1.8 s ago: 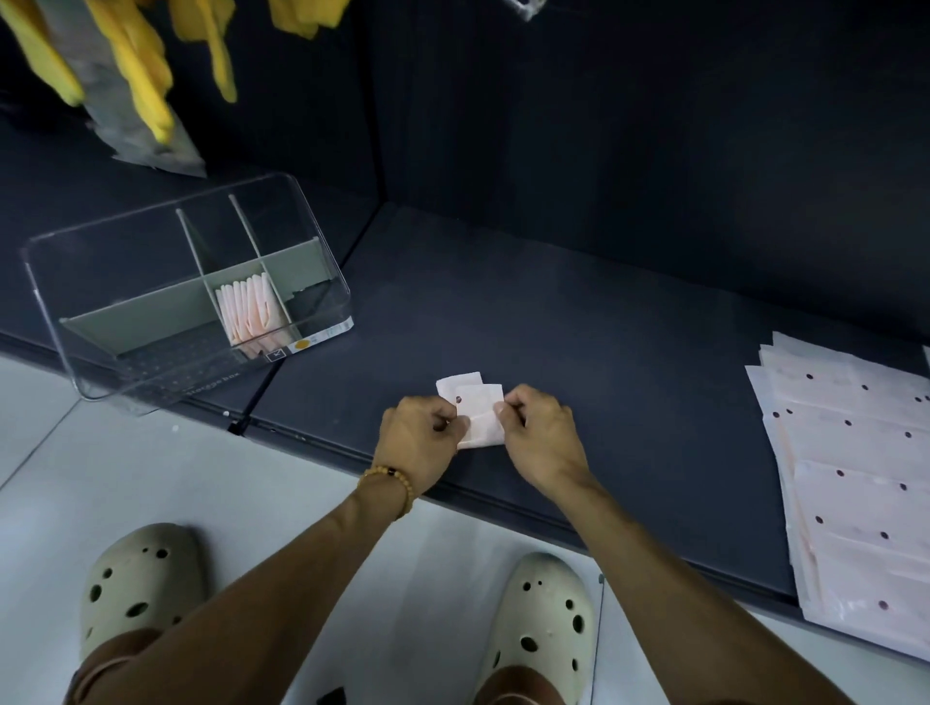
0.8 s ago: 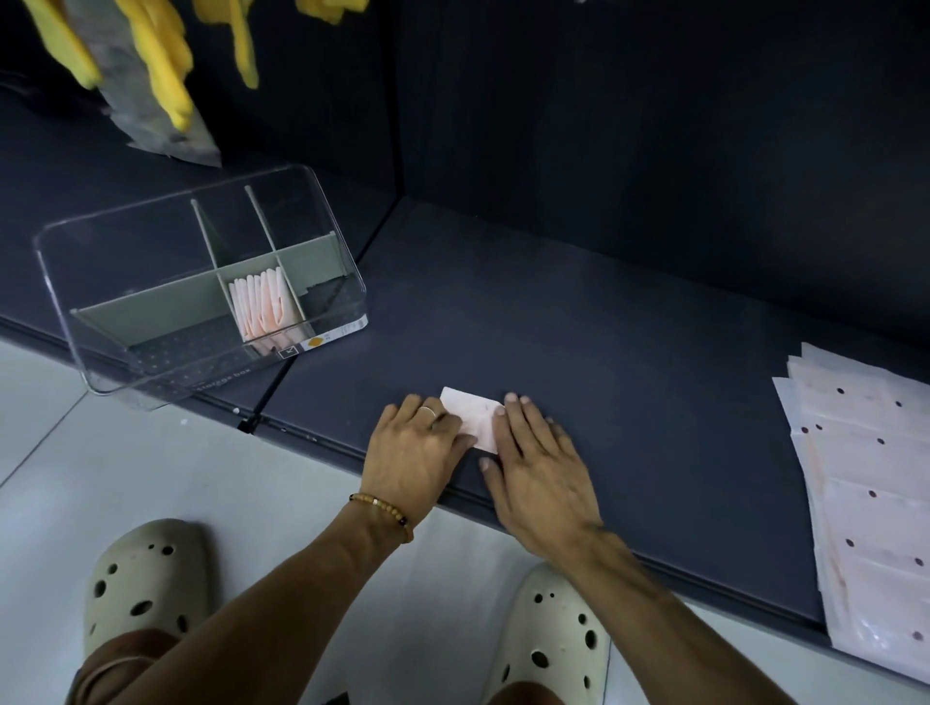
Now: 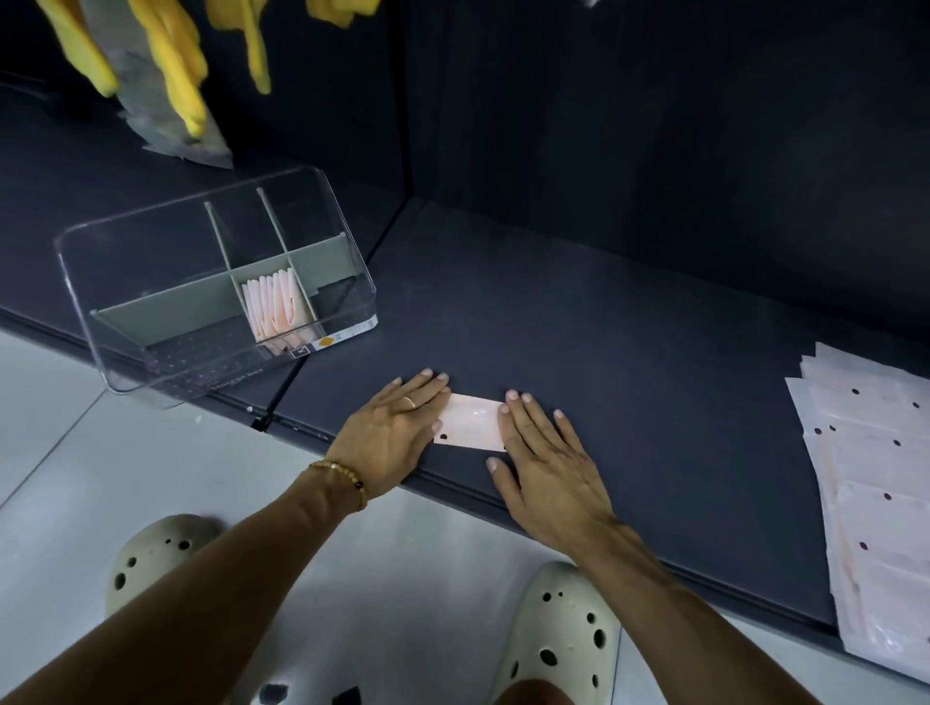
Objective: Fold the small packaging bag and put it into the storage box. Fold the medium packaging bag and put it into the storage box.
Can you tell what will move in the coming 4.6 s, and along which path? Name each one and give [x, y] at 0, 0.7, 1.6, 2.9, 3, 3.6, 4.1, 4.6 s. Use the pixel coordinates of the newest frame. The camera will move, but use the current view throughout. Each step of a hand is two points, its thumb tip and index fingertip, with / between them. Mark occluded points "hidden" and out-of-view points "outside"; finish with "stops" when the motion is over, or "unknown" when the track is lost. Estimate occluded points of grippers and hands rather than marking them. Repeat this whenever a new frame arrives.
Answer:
small pink polka-dot bag: [471, 422] [455, 420] [288, 272] [272, 305] [272, 299] [280, 301] hidden hidden
left hand: [436, 417]/[448, 377] [441, 401]/[441, 400] [266, 319]/[261, 333] [258, 321]/[241, 294] [261, 325]/[241, 311] [243, 315]/[238, 333] [255, 317]/[265, 311] [713, 438]/[708, 416]
right hand: [498, 457]/[510, 408] [478, 418]/[483, 375] [317, 285]/[315, 284] [274, 291]/[278, 299] [268, 289]/[273, 288] [285, 298]/[276, 298] [362, 272]/[347, 286] [929, 550]/outside

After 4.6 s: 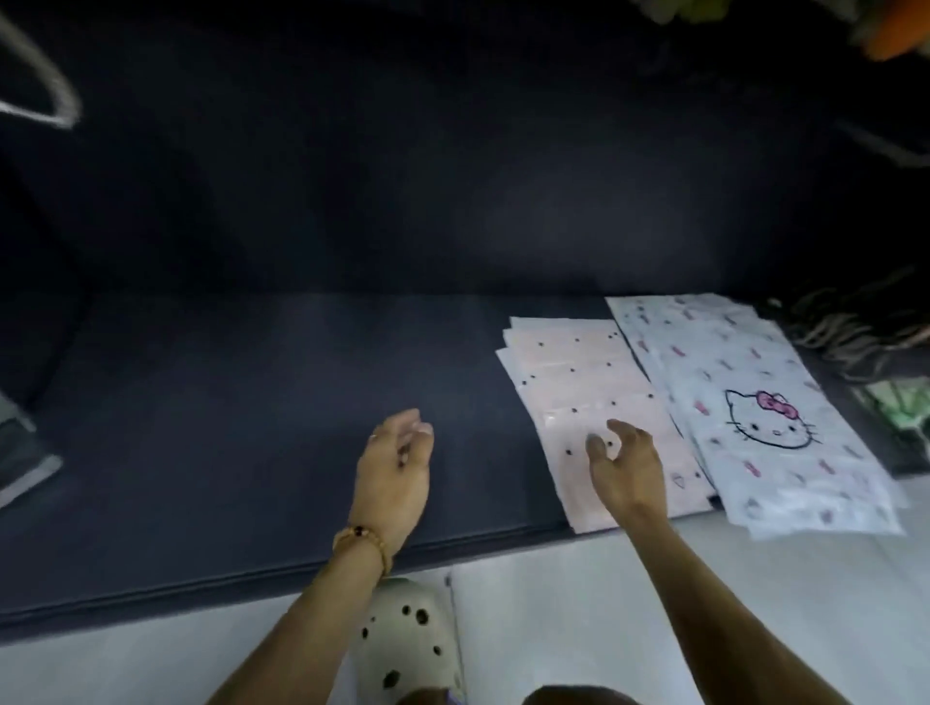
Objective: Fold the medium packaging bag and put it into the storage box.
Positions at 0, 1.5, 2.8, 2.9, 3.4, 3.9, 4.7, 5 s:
small pink polka-dot bag: [599, 424] [341, 442] [367, 453] [364, 453] [363, 451] [366, 449] [365, 468] [364, 477]
left hand: [425, 424]/[423, 408] [273, 456]/[283, 470] [281, 476]/[263, 443] [304, 486]/[308, 453] [320, 495]/[311, 445] [326, 503]/[332, 467] [273, 466]/[249, 493] [273, 484]/[263, 483]
right hand: [592, 436]/[608, 424] [411, 452]/[413, 465] [414, 451]/[427, 456] [412, 447]/[425, 451] [352, 482]/[359, 444] [423, 492]/[416, 462] [420, 447]/[436, 455] [412, 445]/[420, 455]

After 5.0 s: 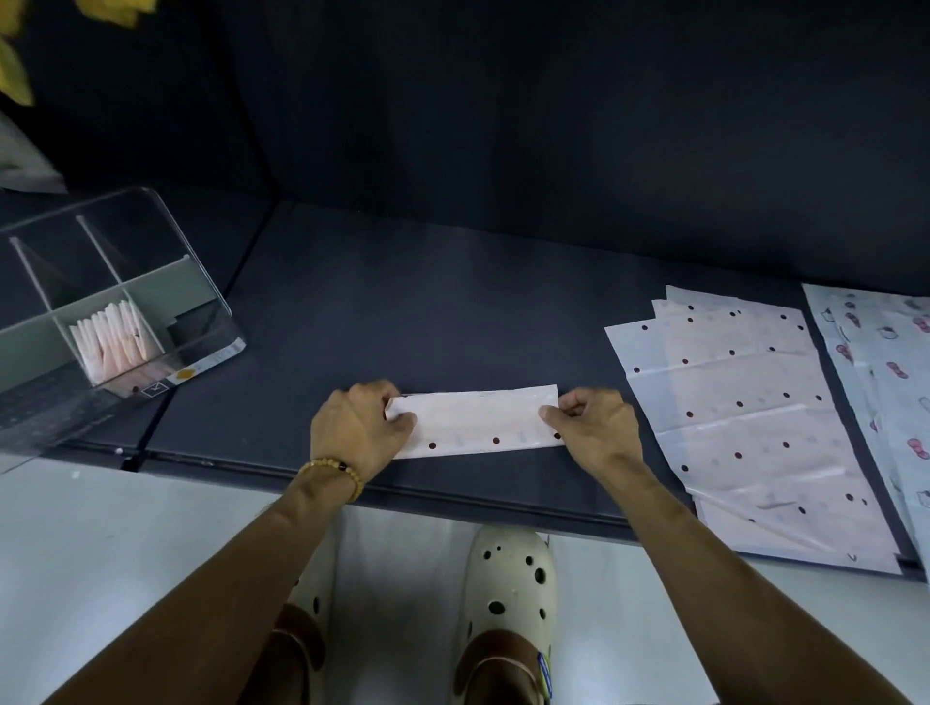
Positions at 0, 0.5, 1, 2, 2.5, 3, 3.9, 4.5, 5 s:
small pink polka-dot bag: [475, 422] [469, 424] [476, 424] [467, 406] [458, 418] [459, 419] [462, 427] [451, 428] [243, 375]
left hand: [407, 409]/[399, 405] [418, 451]/[423, 414] [418, 443]/[428, 397] [421, 478]/[423, 435] [442, 427]/[424, 450] [443, 430]/[448, 400] [431, 421]/[449, 379] [441, 400]/[443, 398] [138, 364]/[119, 361]
right hand: [544, 405]/[551, 417] [521, 411]/[526, 382] [533, 438]/[536, 390] [473, 451]/[463, 455] [480, 414]/[483, 423] [471, 397]/[485, 392] [491, 442]/[495, 408] [484, 429]/[498, 378] [259, 356]/[255, 376]

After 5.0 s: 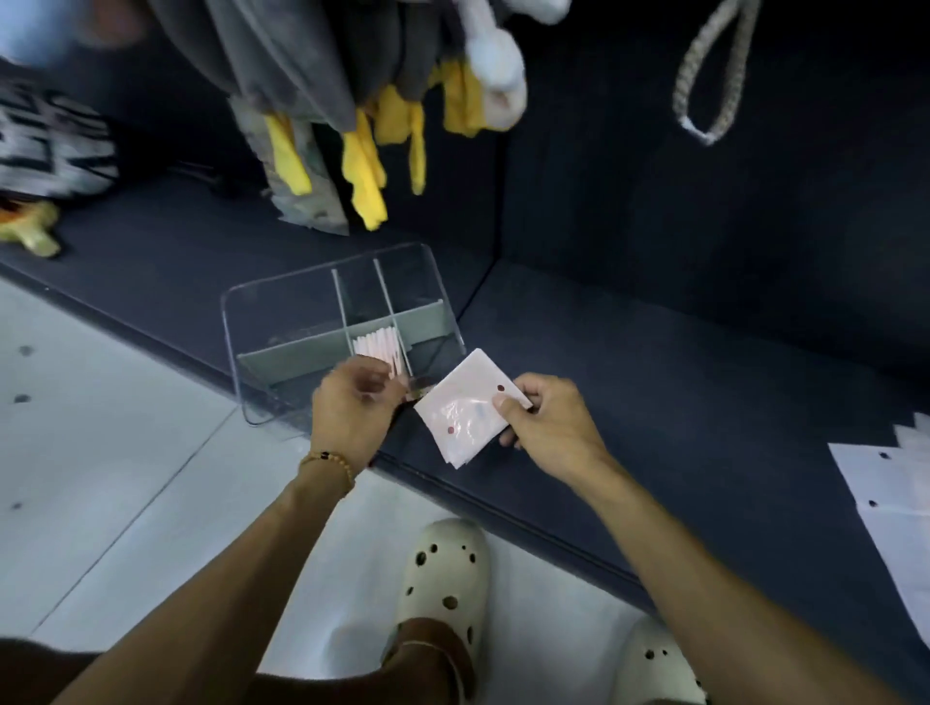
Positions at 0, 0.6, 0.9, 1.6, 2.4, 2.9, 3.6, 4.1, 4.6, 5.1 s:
small pink polka-dot bag: [471, 407] [520, 343] [606, 301] [583, 296] stops
small pink polka-dot bag: [894, 531] [894, 531] [894, 531] [894, 531] outside outside outside outside outside outside
clear divided storage box: [343, 337] [427, 357] [525, 370] [554, 336] [542, 331] stops
left hand: [406, 382]/[393, 376] [435, 416]/[440, 413] [533, 429]/[528, 429] [578, 388]/[581, 379] outside [803, 545]/[797, 560] [718, 509]/[720, 525] [679, 484]/[643, 482] [686, 494]/[679, 460] [720, 560]/[725, 501]
right hand: [500, 397]/[496, 414] [548, 346]/[537, 352] [635, 300]/[627, 312] [663, 346]/[661, 335] outside [877, 681]/[907, 593] [882, 601]/[876, 589] [850, 575]/[870, 618] [837, 551]/[853, 578] [766, 568]/[782, 531]

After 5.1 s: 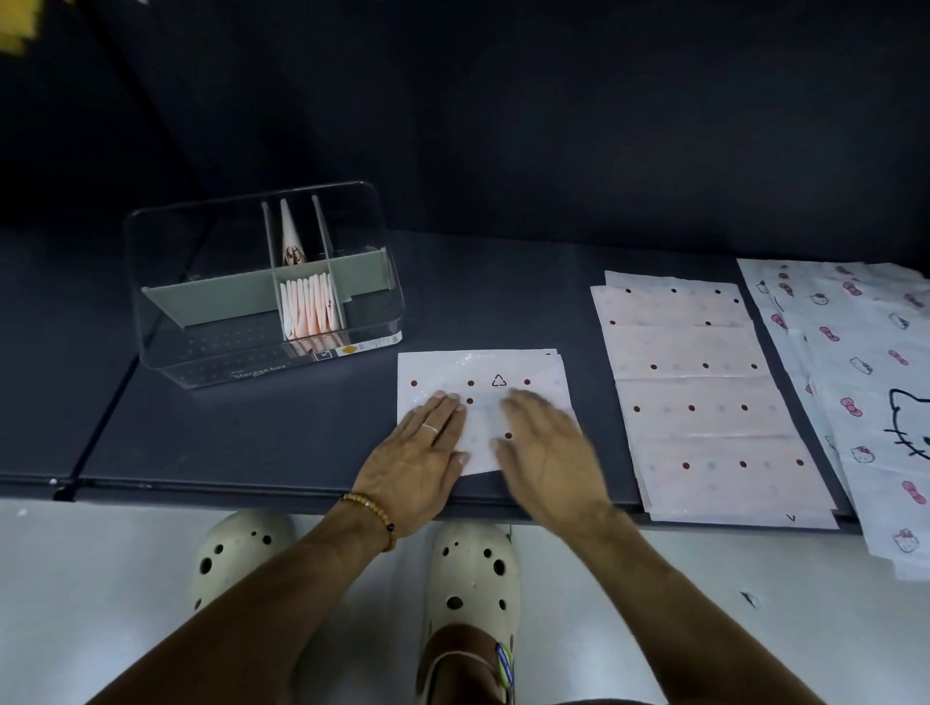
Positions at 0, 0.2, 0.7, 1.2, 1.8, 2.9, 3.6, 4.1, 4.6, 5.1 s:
small pink polka-dot bag: [484, 407] [480, 408] [479, 404] [475, 425] [475, 430] [473, 425] [460, 406] [446, 419] [462, 421] [475, 419]
left hand: [462, 449]/[461, 396] [448, 454]/[448, 398] [452, 473]/[451, 421] [406, 411]/[379, 437] [409, 396]/[376, 394] [418, 441]/[415, 417] [425, 468]/[430, 463] [430, 415]/[408, 446] [444, 421]/[458, 396] [459, 431]/[464, 399]
right hand: [499, 441]/[509, 404] [493, 452]/[489, 407] [535, 450]/[530, 429] [542, 420]/[549, 427] [549, 418]/[557, 411] [527, 458]/[527, 424] [466, 493]/[449, 462] [475, 416]/[472, 422] [485, 400]/[484, 402] [494, 437]/[505, 397]

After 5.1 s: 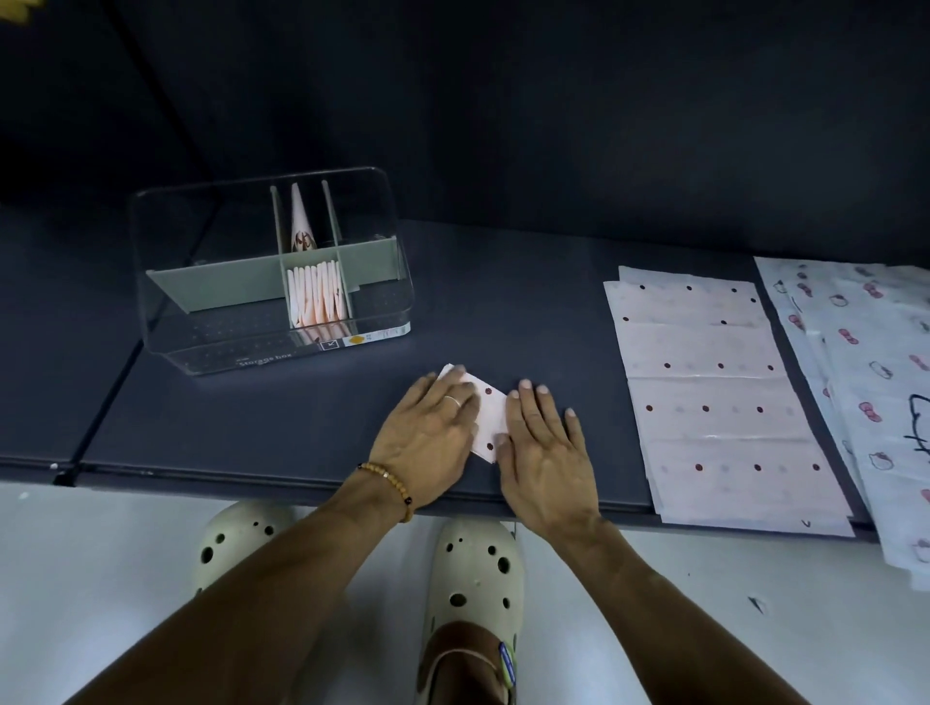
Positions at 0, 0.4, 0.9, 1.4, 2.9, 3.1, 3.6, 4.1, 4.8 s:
small pink polka-dot bag: [484, 414] [483, 418] [483, 421] [424, 324] [324, 242] stops
small pink polka-dot bag: [719, 403] [719, 403] [719, 403] [719, 403] [719, 403] [719, 403] [706, 405] [586, 355] [528, 405]
left hand: [468, 425]/[473, 393] [463, 408]/[480, 373] [483, 380]/[488, 367] [395, 300]/[393, 306] [350, 274]/[352, 257] [518, 353]/[516, 332] [689, 489]/[693, 460] [559, 410]/[557, 413] [451, 415]/[439, 428]
right hand: [504, 432]/[515, 392] [503, 437]/[517, 391] [503, 438]/[515, 391] [450, 326]/[437, 339] [519, 279]/[514, 278] [685, 378]/[682, 373] [746, 477]/[728, 473] [591, 470]/[620, 397] [594, 410]/[596, 416]

